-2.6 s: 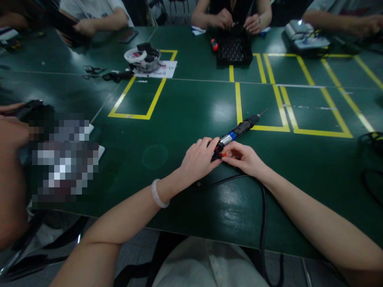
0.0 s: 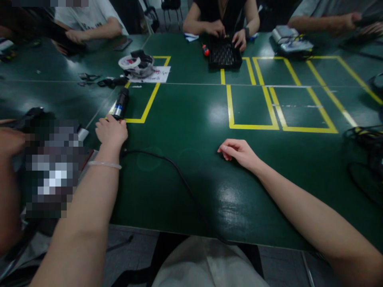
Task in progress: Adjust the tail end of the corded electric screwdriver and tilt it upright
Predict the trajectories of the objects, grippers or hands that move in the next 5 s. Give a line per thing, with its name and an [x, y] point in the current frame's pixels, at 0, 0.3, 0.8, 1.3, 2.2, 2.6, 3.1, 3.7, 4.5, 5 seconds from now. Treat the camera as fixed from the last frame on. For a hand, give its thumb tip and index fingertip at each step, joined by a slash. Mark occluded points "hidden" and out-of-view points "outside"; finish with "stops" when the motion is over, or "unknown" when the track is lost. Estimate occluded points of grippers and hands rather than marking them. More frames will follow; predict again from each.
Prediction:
black and blue corded electric screwdriver: [119, 110] [114, 110] [116, 110] [165, 123] [222, 139] [221, 139] [221, 140] [221, 141] [187, 122] [133, 107]
left hand: [126, 117]/[110, 118] [122, 115]/[105, 116] [123, 119]/[110, 121] [165, 135]/[158, 129] [214, 159]/[212, 140] [214, 159]/[212, 140] [214, 162]/[211, 141] [216, 158]/[211, 142] [185, 136]/[179, 123] [139, 119]/[126, 115]
right hand: [219, 147]/[219, 154] [219, 148]/[219, 154] [218, 148]/[219, 155] [217, 149]/[218, 156] [216, 148]/[221, 152] [216, 149]/[219, 150] [214, 163]/[213, 162] [218, 152]/[216, 156] [225, 142]/[222, 149] [223, 144]/[221, 151]

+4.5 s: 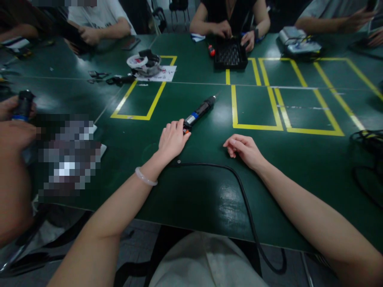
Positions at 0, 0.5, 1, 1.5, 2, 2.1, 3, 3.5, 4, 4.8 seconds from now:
black and blue corded electric screwdriver: [191, 120] [140, 105] [131, 103] [136, 104] [181, 120] [193, 124] [223, 135] [223, 135] [224, 135] [218, 133]
left hand: [189, 133]/[183, 121] [145, 116]/[133, 111] [141, 113]/[124, 109] [138, 114]/[130, 113] [179, 130]/[173, 123] [191, 134]/[186, 126] [216, 153]/[215, 134] [219, 158]/[215, 134] [217, 156]/[214, 135] [211, 148]/[209, 132]
right hand: [228, 140]/[225, 147] [226, 142]/[224, 149] [225, 143]/[223, 149] [224, 143]/[221, 150] [221, 144]/[221, 150] [221, 145]/[220, 149] [220, 142]/[224, 145] [218, 154]/[220, 154] [218, 157]/[216, 158] [229, 137]/[226, 142]

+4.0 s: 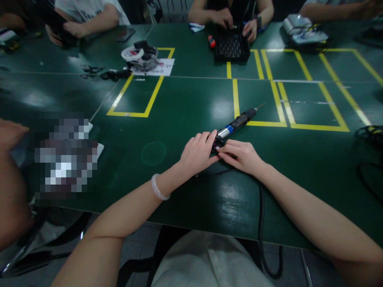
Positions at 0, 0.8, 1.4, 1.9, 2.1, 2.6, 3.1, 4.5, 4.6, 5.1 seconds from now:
black and blue corded electric screwdriver: [226, 132] [219, 131] [143, 107] [119, 104] [119, 104] [146, 112] [208, 128] [225, 133] stops
left hand: [219, 154]/[216, 132] [212, 146]/[210, 129] [147, 121]/[135, 114] [127, 117]/[109, 109] [129, 114]/[112, 113] [150, 123]/[140, 118] [206, 142]/[200, 131] [219, 154]/[216, 133] [219, 155]/[216, 134] [223, 157]/[216, 134]
right hand: [220, 155]/[218, 156] [232, 135]/[228, 140] [229, 137]/[226, 143] [227, 139]/[225, 145] [226, 139]/[224, 145] [226, 140]/[224, 145] [222, 148]/[219, 140] [220, 153]/[218, 149] [220, 153]/[218, 151] [221, 153]/[220, 153]

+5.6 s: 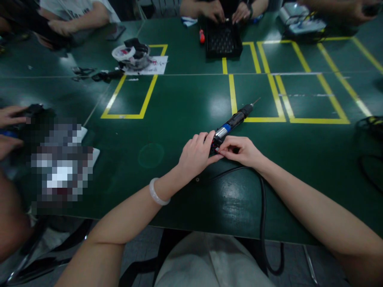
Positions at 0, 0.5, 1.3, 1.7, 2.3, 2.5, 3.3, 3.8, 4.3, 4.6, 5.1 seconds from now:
black and blue corded electric screwdriver: [223, 132] [223, 133] [223, 133] [223, 132] [203, 123] [172, 111] [117, 101] [140, 109] [205, 130] [222, 136] [222, 136]
left hand: [221, 156]/[213, 133] [221, 154]/[214, 133] [221, 155]/[214, 133] [218, 151]/[214, 133] [198, 138]/[193, 121] [173, 125]/[164, 113] [126, 110]/[110, 108] [143, 120]/[134, 117] [201, 144]/[197, 132] [216, 153]/[213, 137] [217, 156]/[213, 137]
right hand: [220, 153]/[221, 154] [220, 153]/[221, 154] [220, 152]/[219, 155] [223, 144]/[222, 145] [227, 136]/[226, 142] [226, 137]/[225, 142] [224, 139]/[224, 144] [223, 140]/[223, 145] [220, 149]/[218, 145] [216, 156]/[215, 152] [220, 143]/[224, 146]

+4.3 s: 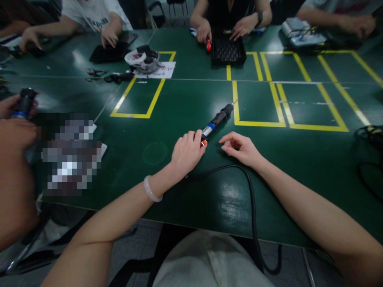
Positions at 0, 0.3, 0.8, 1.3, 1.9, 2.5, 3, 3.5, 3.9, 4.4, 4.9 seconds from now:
black and blue corded electric screwdriver: [208, 131] [224, 137] [224, 137] [224, 136] [224, 138] [223, 136] [181, 117] [126, 103] [125, 102] [124, 103] [141, 107]
left hand: [204, 144]/[200, 132] [217, 153]/[216, 138] [218, 156]/[215, 137] [218, 157]/[215, 138] [217, 159]/[215, 138] [217, 153]/[214, 137] [180, 131]/[172, 119] [133, 114]/[119, 112] [130, 114]/[116, 110] [133, 111]/[117, 111] [145, 116]/[135, 115]
right hand: [221, 149]/[220, 145] [217, 156]/[217, 152] [222, 143]/[226, 146] [220, 150]/[223, 147] [221, 156]/[219, 159] [229, 140]/[224, 146] [227, 142]/[222, 148] [225, 143]/[222, 149] stops

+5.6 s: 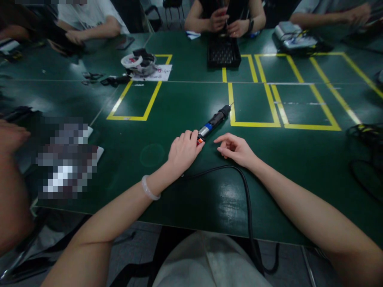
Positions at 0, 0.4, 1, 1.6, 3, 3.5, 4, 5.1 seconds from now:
black and blue corded electric screwdriver: [204, 132] [217, 136] [216, 137] [216, 137] [162, 110] [124, 105] [123, 104] [200, 130]
left hand: [202, 143]/[197, 135] [212, 152]/[210, 140] [212, 157]/[209, 139] [211, 158]/[209, 139] [164, 123]/[154, 115] [128, 114]/[116, 113] [133, 116]/[116, 113] [196, 144]/[192, 132]
right hand: [217, 150]/[215, 145] [213, 153]/[211, 147] [213, 144]/[218, 145] [213, 158]/[211, 157] [218, 148]/[216, 149] [217, 147]/[215, 149] [218, 147]/[215, 150] [216, 149]/[217, 147]

